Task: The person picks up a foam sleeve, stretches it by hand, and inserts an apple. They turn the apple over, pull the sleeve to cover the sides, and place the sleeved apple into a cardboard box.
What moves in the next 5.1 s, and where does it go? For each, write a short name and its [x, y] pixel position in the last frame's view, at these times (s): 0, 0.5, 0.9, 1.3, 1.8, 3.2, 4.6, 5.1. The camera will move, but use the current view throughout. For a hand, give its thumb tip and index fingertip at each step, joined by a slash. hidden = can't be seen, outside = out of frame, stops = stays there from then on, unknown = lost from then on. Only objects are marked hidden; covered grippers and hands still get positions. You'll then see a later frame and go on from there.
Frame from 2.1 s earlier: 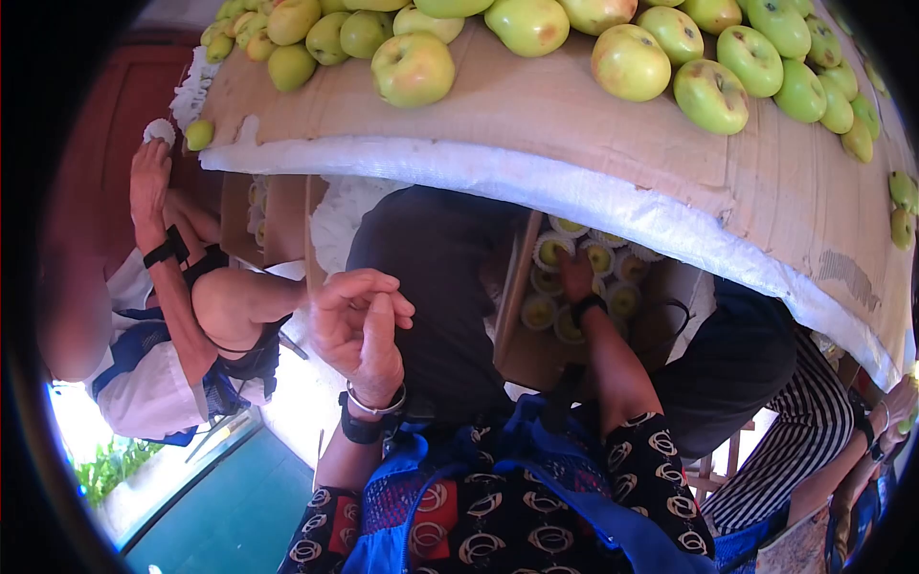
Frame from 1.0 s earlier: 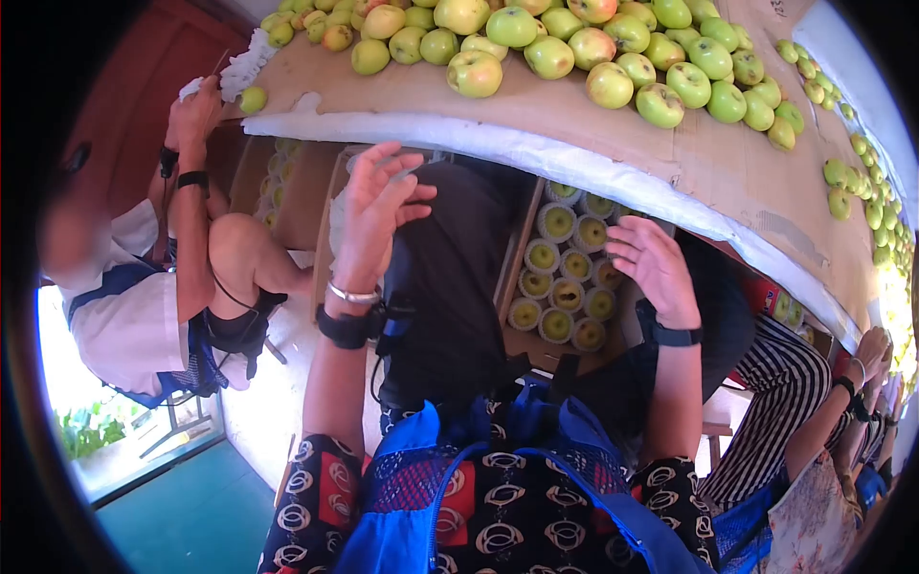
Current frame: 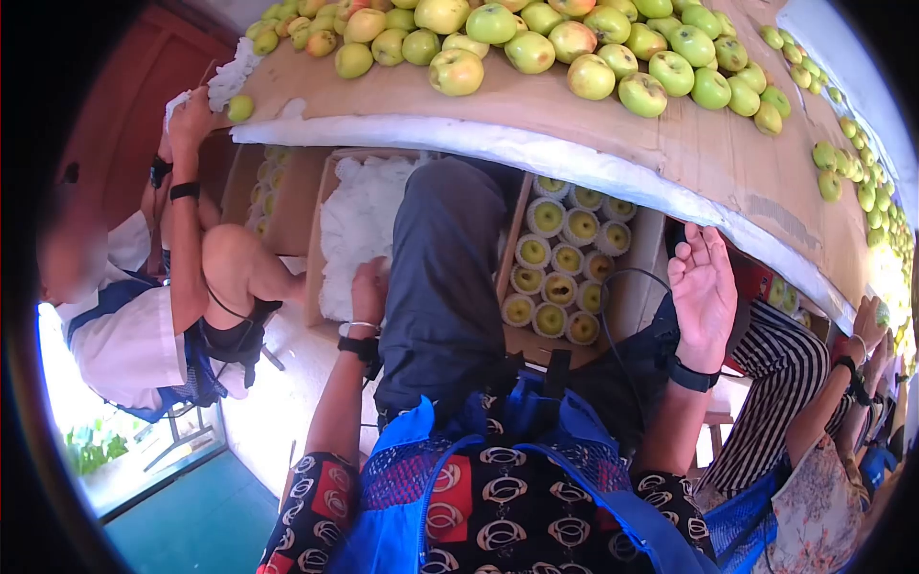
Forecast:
green apple: [642, 95] [642, 95] [642, 95] [642, 95] [642, 95] [642, 95] [635, 89] [645, 216]
white foam net sleeve: hidden [464, 333] [471, 335] [466, 327] [483, 300] [526, 282] [502, 235] [522, 259]
left hand: [383, 275]/[380, 259] [447, 311]/[452, 274] [456, 325]/[464, 285] [491, 333]/[480, 293] [477, 300]/[471, 234] [513, 307]/[510, 269] [517, 262]/[524, 243] [526, 283]/[534, 254]
right hand: [722, 248]/[708, 226] [483, 337]/[479, 305] [482, 343]/[481, 319] [493, 341]/[493, 327] [528, 289]/[516, 269] [544, 285]/[568, 237] [628, 106]/[648, 68] [690, 223]/[638, 180]

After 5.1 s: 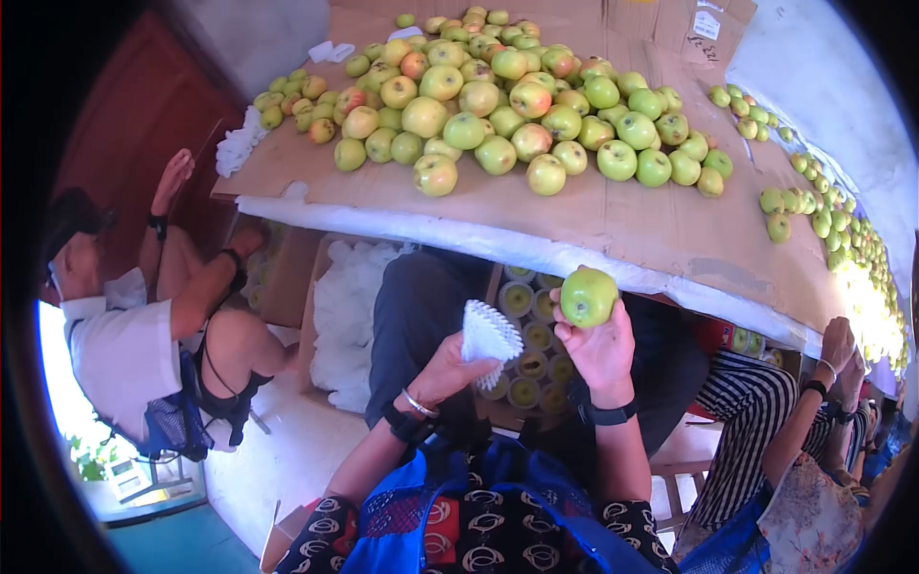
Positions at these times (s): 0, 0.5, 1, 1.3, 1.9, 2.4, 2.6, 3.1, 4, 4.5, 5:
green apple: [589, 297] [571, 337] [558, 325] [532, 329] [541, 358] [552, 388] [534, 383] [567, 422] [561, 356] [541, 338] [528, 339]
white foam net sleeve: [490, 340] [504, 354] [513, 335] [509, 316] [519, 338] [528, 358] [524, 376] [562, 419] [557, 351] [550, 314] [543, 321]
left hand: [494, 360]/[500, 336] [501, 379]/[505, 341] [501, 366]/[484, 305] [486, 332]/[491, 319] [528, 349]/[535, 334] [520, 381]/[532, 354] [507, 389]/[520, 356] [547, 451]/[544, 430] [546, 369]/[539, 316] [526, 358]/[522, 305] [535, 338]/[529, 301]
right hand: [622, 299]/[580, 269] [589, 349]/[563, 316] [561, 332]/[553, 312] [527, 337]/[540, 316] [529, 373]/[555, 340] [533, 411]/[566, 371] [526, 426]/[563, 382] [542, 426]/[596, 397] [569, 389]/[603, 353] [578, 364]/[589, 343] [551, 383]/[555, 377]

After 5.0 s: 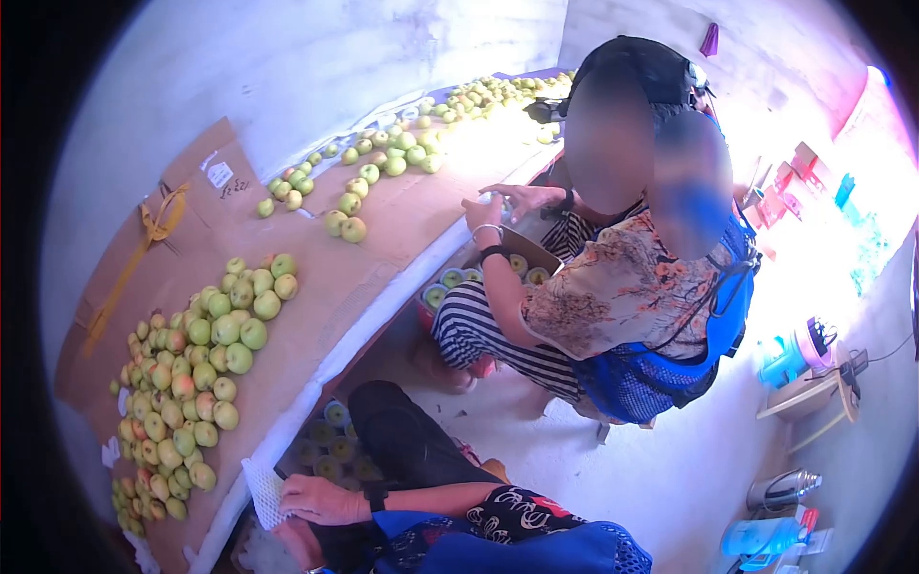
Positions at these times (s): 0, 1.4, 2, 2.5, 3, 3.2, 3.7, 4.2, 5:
green apple: [274, 505] [282, 473] [287, 505] [262, 507] [277, 507] [287, 504] [295, 507] [297, 509] [265, 506]
white foam net sleeve: [266, 492] [277, 471] [287, 506] [264, 509] [276, 508] [286, 505] [292, 509] [292, 513] [268, 508]
left hand: [282, 499]/[266, 488] [298, 513]/[289, 507] [246, 493]/[251, 474] [233, 505]/[233, 489] [249, 499]/[254, 480] [258, 497]/[263, 480] [269, 498]/[276, 483] [271, 503]/[282, 486] [234, 511]/[245, 482]
right hand: [294, 511]/[289, 508] [286, 490]/[284, 444] [283, 517]/[266, 479] [262, 515]/[249, 505] [297, 508]/[278, 486] [298, 505]/[283, 488] [299, 502]/[288, 487] [312, 517]/[287, 495] [290, 533]/[251, 472]

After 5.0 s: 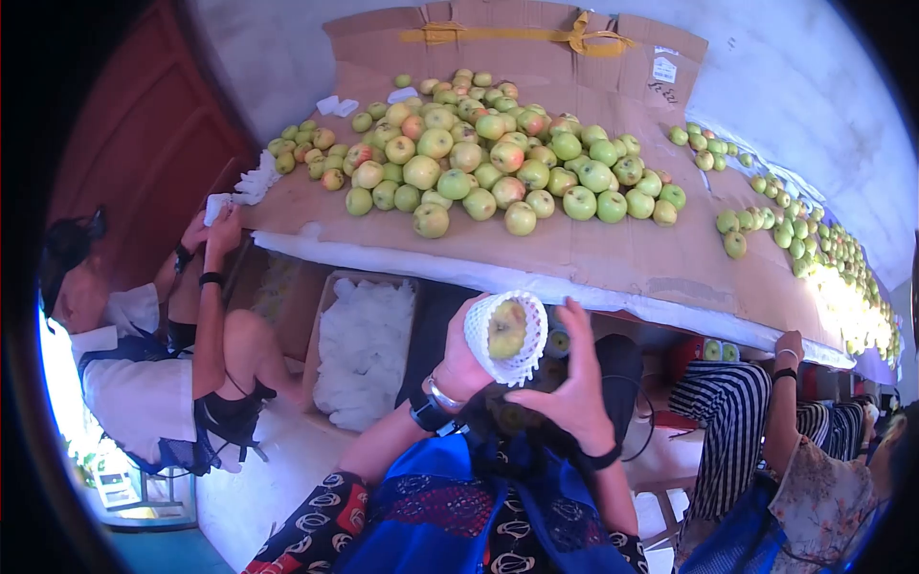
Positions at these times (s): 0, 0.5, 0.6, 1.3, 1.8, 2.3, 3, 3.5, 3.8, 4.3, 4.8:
green apple: [505, 333] [536, 353] [540, 354] [525, 350] [530, 363] [526, 374] [514, 361] [512, 353] [509, 352] [506, 344] [527, 363]
white foam net sleeve: [505, 339] [536, 356] [539, 355] [539, 350] [538, 363] [523, 371] [513, 370] [510, 357] [508, 357] [501, 348] [526, 363]
left hand: [468, 298]/[515, 296] [503, 312]/[531, 314] [506, 312]/[536, 315] [495, 314]/[535, 321] [517, 335]/[534, 336] [508, 338]/[532, 345] [496, 338]/[529, 334] [487, 324]/[521, 334] [485, 326]/[518, 334] [478, 324]/[507, 317] [488, 325]/[516, 322]
right hand: [514, 389]/[562, 313] [510, 373]/[544, 314] [514, 373]/[547, 314] [578, 363]/[580, 340] [536, 379]/[552, 338] [516, 385]/[533, 346] [550, 371]/[543, 353] [532, 376]/[538, 351] [522, 380]/[531, 363] [511, 390]/[558, 334] [506, 382]/[554, 326]

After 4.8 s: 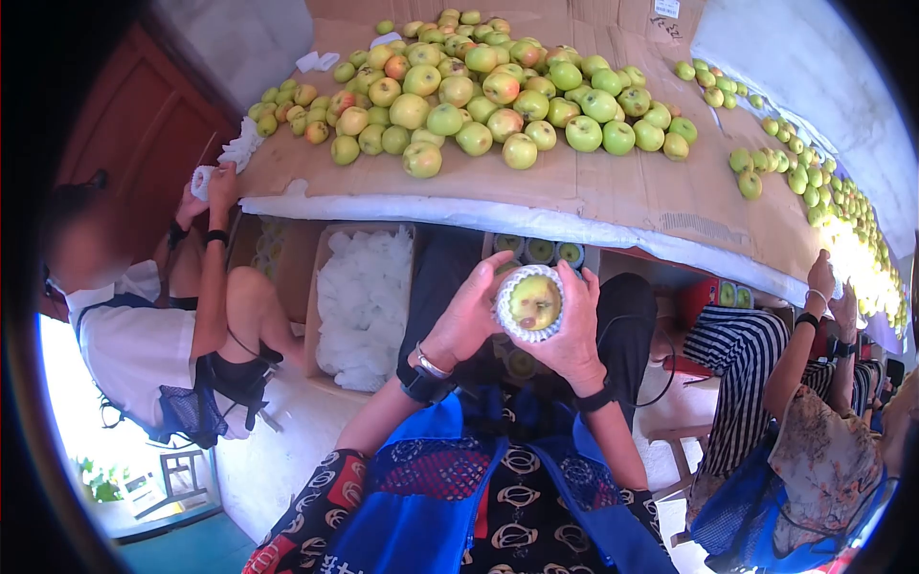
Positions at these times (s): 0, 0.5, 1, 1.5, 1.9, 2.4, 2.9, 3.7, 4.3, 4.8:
green apple: [533, 303] [521, 304] [455, 293] [416, 342] [439, 338] [471, 321] [528, 296] [535, 302] stops
white foam net sleeve: [531, 303] [519, 304] [455, 293] [416, 342] [439, 338] [468, 317] [524, 298] [533, 302] stops
left hand: [485, 261]/[518, 258] [511, 284]/[533, 273] [447, 278]/[467, 269] [408, 328]/[422, 317] [434, 328]/[445, 317] [474, 324]/[470, 307] [488, 287]/[477, 268] [429, 276]/[426, 264] [430, 276]/[428, 265] [391, 296]/[386, 284]
right hand: [509, 325]/[561, 259] [499, 329]/[544, 260] [510, 295]/[511, 277] [435, 343]/[437, 336] [456, 343]/[453, 337] [460, 354]/[473, 295] [514, 311]/[532, 296] [517, 308]/[541, 292] [521, 306]/[550, 295] [478, 355]/[476, 355]

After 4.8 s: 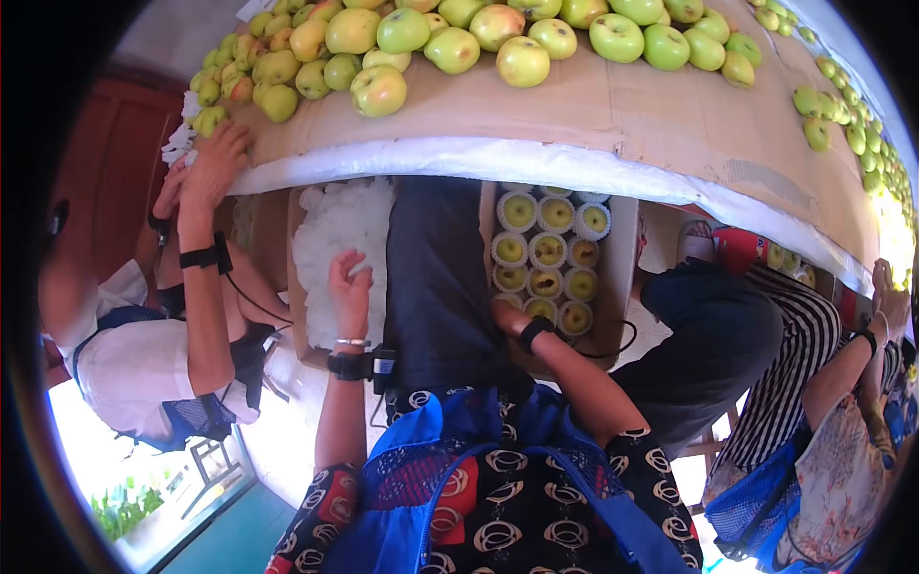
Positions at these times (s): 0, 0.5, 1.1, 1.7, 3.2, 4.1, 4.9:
white foam net sleeve: hidden hidden [344, 322] [341, 309] [498, 293] [477, 302] [477, 296]
left hand: [370, 269]/[361, 254] [387, 341]/[383, 324] [355, 326]/[350, 320] [328, 297]/[320, 281] [468, 298]/[475, 254] [419, 276]/[468, 246] [457, 292]/[431, 264]
right hand: [487, 315]/[484, 313] [500, 318]/[494, 311] [503, 316]/[502, 305] [506, 272]/[510, 276] [532, 256]/[525, 230] [495, 262]/[478, 261] [505, 274]/[515, 232]

